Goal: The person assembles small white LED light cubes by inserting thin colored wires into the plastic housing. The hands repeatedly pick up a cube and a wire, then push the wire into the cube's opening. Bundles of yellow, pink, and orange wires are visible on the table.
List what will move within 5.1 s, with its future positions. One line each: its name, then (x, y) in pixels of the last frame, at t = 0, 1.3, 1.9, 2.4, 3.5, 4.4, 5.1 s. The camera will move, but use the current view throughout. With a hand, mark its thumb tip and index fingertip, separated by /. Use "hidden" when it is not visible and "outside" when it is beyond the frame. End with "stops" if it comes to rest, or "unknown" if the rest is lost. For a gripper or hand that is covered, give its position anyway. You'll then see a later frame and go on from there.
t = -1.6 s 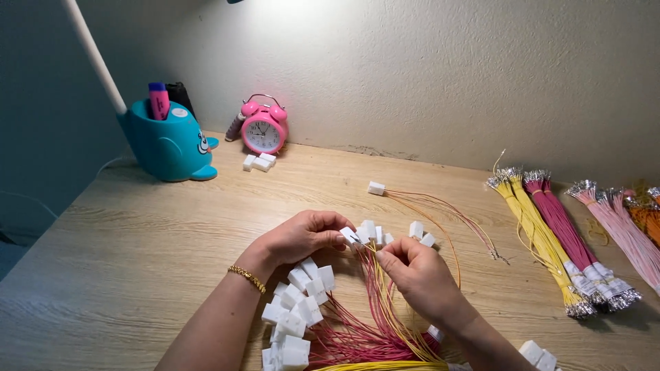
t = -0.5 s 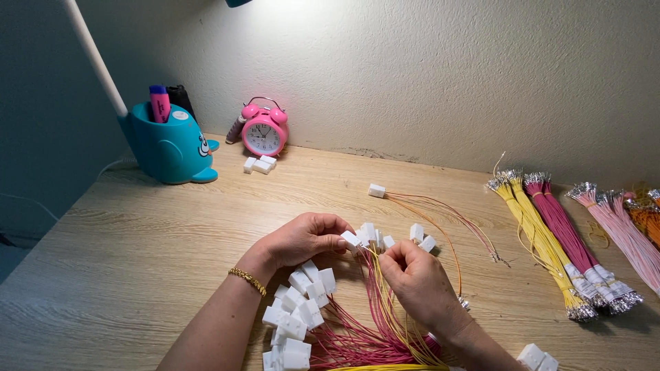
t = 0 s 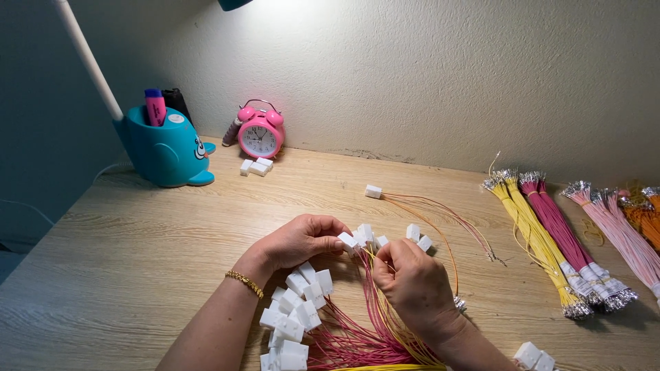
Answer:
white plastic cube with red wires: (348, 241) (345, 245) (345, 245) (345, 243) (374, 240) (374, 240) hidden
white plastic cube with red wires: hidden hidden hidden hidden (318, 259) (343, 238) (348, 240)
left hand: (344, 244)/(353, 240) (345, 244)/(350, 248) (345, 245)/(351, 247) (345, 244)/(350, 246) (331, 215)/(350, 229) (340, 238)/(351, 232) (343, 241)/(350, 240)
right hand: (382, 259)/(385, 266) (367, 248)/(372, 259) (367, 249)/(371, 261) (360, 251)/(364, 253) (350, 285)/(359, 293) (364, 271)/(363, 265) outside

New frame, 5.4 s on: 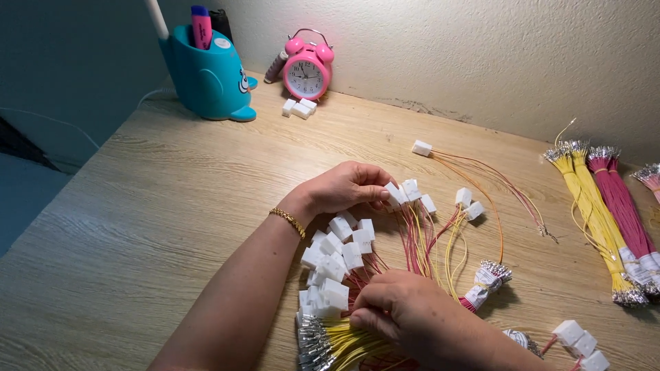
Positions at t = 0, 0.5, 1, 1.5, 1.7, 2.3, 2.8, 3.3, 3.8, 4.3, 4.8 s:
thin yellow wire: (353, 324) (391, 270) (440, 264) (436, 267) (435, 267) (435, 267) (432, 266) (429, 266) stops
right hand: (351, 317)/(358, 317) (394, 268)/(396, 280) (424, 217)/(424, 231) (417, 221)/(423, 236) (418, 219)/(426, 235) (416, 217)/(425, 231) (409, 208)/(415, 224) (408, 212)/(414, 225) (407, 213)/(410, 223) (404, 211)/(406, 215) (400, 210)/(405, 214)

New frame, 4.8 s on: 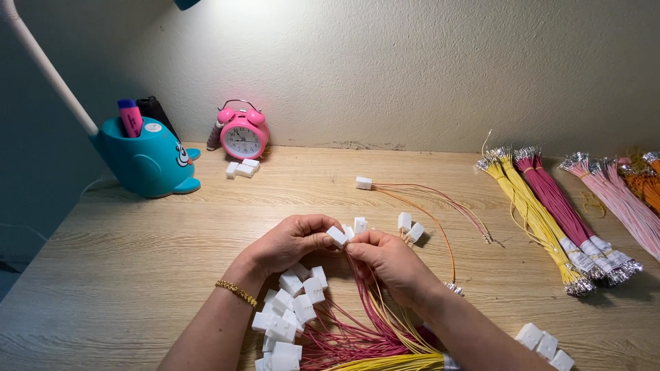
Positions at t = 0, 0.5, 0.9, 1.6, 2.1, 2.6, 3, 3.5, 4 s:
white plastic cube with red wires: (337, 236) (339, 239) (339, 241) (340, 241) (339, 241) (338, 238) (316, 231) (338, 239) (337, 236)
left hand: (335, 239)/(343, 240) (337, 241)/(349, 234) (338, 244)/(351, 237) (339, 244)/(352, 234) (339, 244)/(352, 235) (342, 247)/(353, 234) (312, 232)/(322, 228) (338, 242)/(347, 233) (333, 233)/(343, 230)
right hand: (347, 249)/(352, 252) (349, 254)/(349, 254) (351, 257)/(348, 258) (349, 256)/(349, 258) (351, 255)/(348, 256) (351, 252)/(347, 254) (337, 243)/(334, 252) (355, 249)/(353, 260) (351, 252)/(355, 259)

